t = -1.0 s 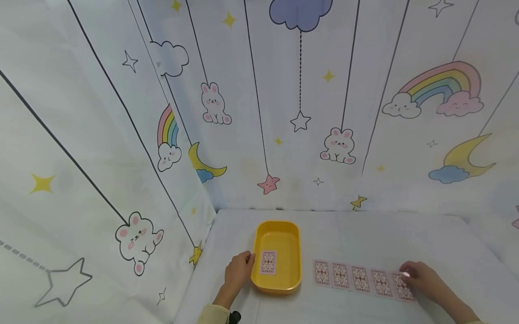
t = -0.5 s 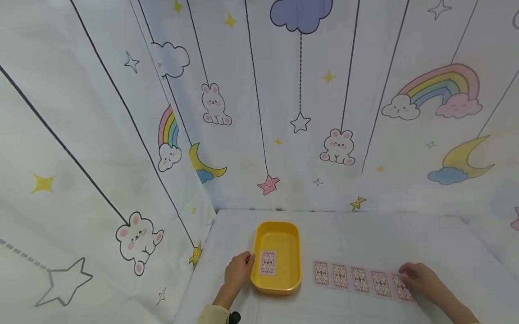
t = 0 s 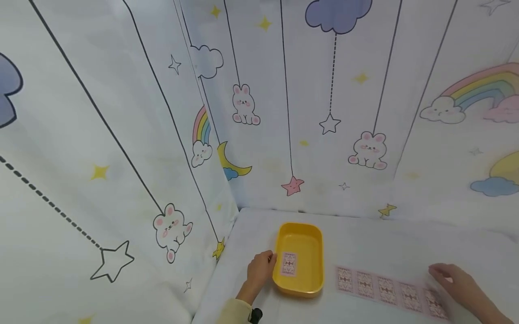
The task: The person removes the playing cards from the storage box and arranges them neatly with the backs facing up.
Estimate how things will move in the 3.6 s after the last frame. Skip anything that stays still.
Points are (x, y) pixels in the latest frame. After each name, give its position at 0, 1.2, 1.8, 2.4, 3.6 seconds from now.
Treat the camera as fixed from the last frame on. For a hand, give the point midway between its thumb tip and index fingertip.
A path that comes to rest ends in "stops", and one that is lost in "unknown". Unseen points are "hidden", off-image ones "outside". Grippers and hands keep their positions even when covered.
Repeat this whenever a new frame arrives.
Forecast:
right hand: (429, 267) (297, 239) (292, 262) (292, 261) unknown

